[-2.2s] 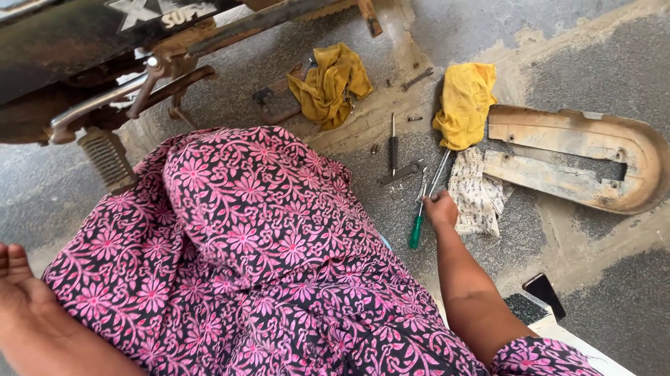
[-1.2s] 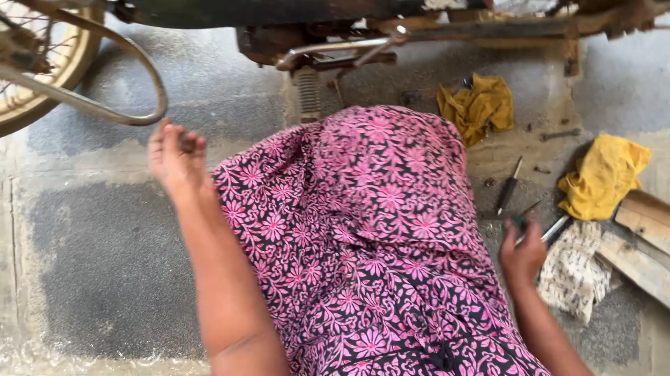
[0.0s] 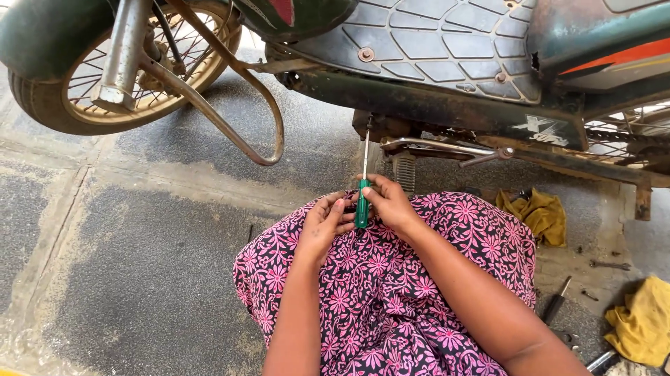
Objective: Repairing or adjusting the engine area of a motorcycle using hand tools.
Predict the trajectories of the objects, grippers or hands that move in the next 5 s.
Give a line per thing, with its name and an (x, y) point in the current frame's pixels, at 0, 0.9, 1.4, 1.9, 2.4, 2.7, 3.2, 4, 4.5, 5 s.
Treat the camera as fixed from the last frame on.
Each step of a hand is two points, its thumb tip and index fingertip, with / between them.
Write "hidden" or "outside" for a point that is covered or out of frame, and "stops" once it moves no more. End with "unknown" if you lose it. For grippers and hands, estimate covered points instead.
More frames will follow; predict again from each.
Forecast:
green-handled screwdriver: (364, 181) (364, 179) (364, 177) (357, 187) (362, 182) (366, 177) (367, 168) stops
left hand: (340, 201)/(345, 194) (347, 205)/(350, 205) (356, 210)/(349, 201) (363, 218)/(337, 203) (368, 226)/(351, 193) (365, 220)/(350, 203) (361, 208)/(365, 213) (360, 207)/(373, 217) (375, 214)/(365, 210) (364, 202)/(380, 212)
right hand: (364, 190)/(356, 179) (364, 186)/(358, 176) (364, 184)/(361, 172) (373, 217)/(367, 197) (364, 194)/(364, 205) (365, 189)/(363, 196) (367, 186)/(361, 187) (361, 190)/(365, 179) (365, 189)/(374, 176) (368, 188)/(379, 168)

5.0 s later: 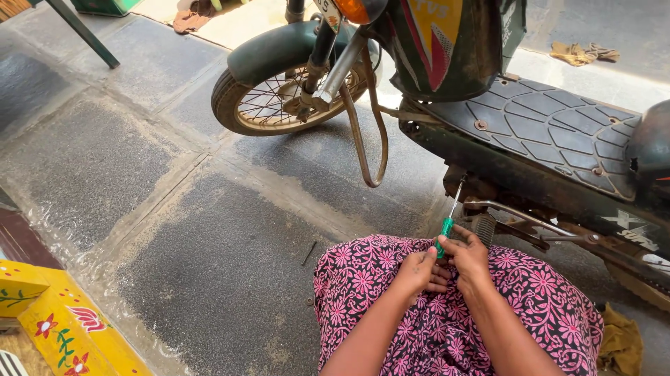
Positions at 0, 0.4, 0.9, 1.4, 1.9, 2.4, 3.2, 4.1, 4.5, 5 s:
left hand: (435, 248)/(444, 263) (446, 252)/(436, 255) (438, 243)/(444, 256) (450, 255)/(439, 258) (450, 261)/(436, 254) (439, 250)/(449, 263) (447, 261)/(438, 258) (434, 253)/(428, 256) (438, 255)/(438, 261) (435, 252)/(430, 257)

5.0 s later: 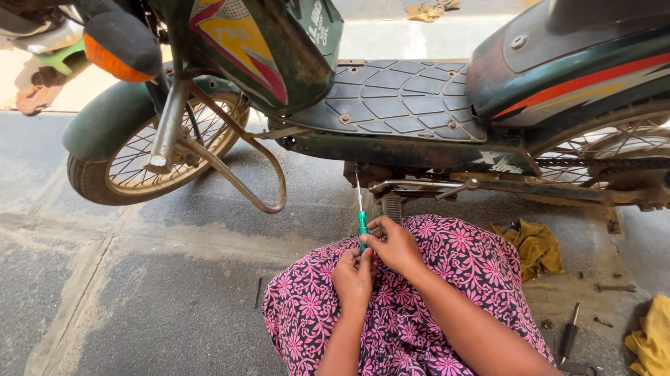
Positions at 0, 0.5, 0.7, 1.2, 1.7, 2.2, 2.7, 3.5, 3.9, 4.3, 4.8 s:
green-handled screwdriver: (362, 213) (369, 213) (368, 212) (370, 210) (369, 211) (370, 209) (376, 209) (347, 212) (353, 215) (355, 215) (361, 220)
left hand: (368, 250)/(368, 255) (372, 253)/(364, 248) (374, 250)/(365, 245) (363, 244)/(377, 252) (371, 245)/(373, 251) (376, 247)/(367, 246) (376, 249)/(369, 245) (354, 238)/(368, 243) (352, 257)/(344, 257) (360, 258)/(361, 260) (357, 257)/(371, 266)
right hand: (363, 238)/(372, 228) (369, 231)/(371, 230) (366, 224)/(367, 227) (366, 223)/(368, 225) (370, 223)/(370, 225) (370, 227)/(375, 224) (374, 232)/(385, 234) (353, 237)/(357, 238) (352, 245)/(360, 243) (354, 241)/(361, 241) (357, 244)/(362, 247)

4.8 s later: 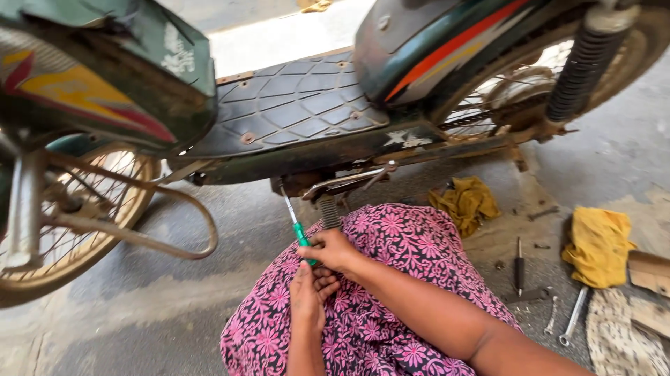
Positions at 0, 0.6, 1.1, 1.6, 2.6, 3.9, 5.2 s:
green-handled screwdriver: (297, 226) (298, 227) (304, 223) (303, 220) (303, 213) stops
left hand: (302, 263)/(320, 266) (310, 264)/(307, 266) (309, 259)/(323, 264) (315, 257)/(314, 266) (324, 248)/(333, 252) (311, 245)/(323, 248) (305, 246)/(318, 251)
right hand: (298, 251)/(306, 252) (301, 254)/(310, 248) (307, 244)/(311, 248) (310, 239)/(313, 240) (308, 234)/(316, 238) (312, 226)/(318, 229) (311, 223)/(317, 221)

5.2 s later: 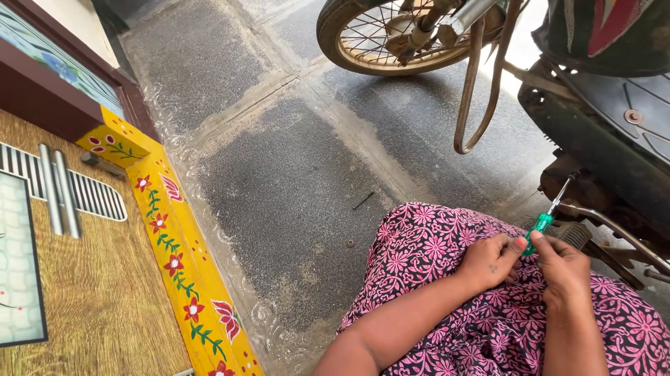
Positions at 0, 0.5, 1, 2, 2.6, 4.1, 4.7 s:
left hand: (526, 243)/(516, 256) (521, 244)/(523, 258) (533, 252)/(511, 255) (535, 260)/(514, 257) (528, 252)/(538, 271) (529, 249)/(535, 264) (533, 259)/(516, 260)

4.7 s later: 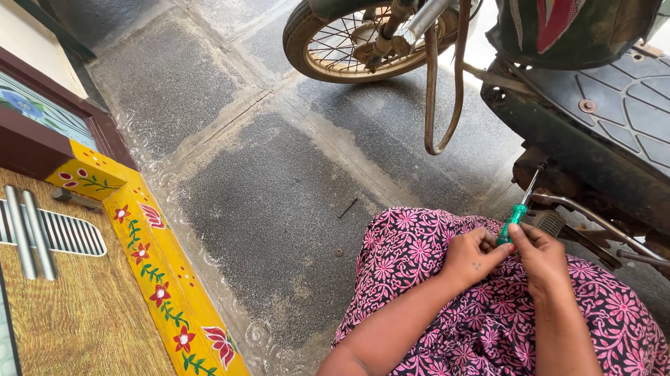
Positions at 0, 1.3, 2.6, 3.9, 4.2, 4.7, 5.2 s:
left hand: (511, 248)/(496, 250) (510, 252)/(491, 247) (508, 248)/(491, 245) (495, 235)/(484, 226) (507, 244)/(487, 229) (491, 227)/(497, 240) (495, 232)/(489, 236)
right hand: (512, 226)/(512, 224) (508, 227)/(528, 216) (504, 230)/(503, 235) (513, 219)/(509, 225) (509, 221)/(505, 225) (506, 220)/(501, 224) (502, 223)/(496, 223)

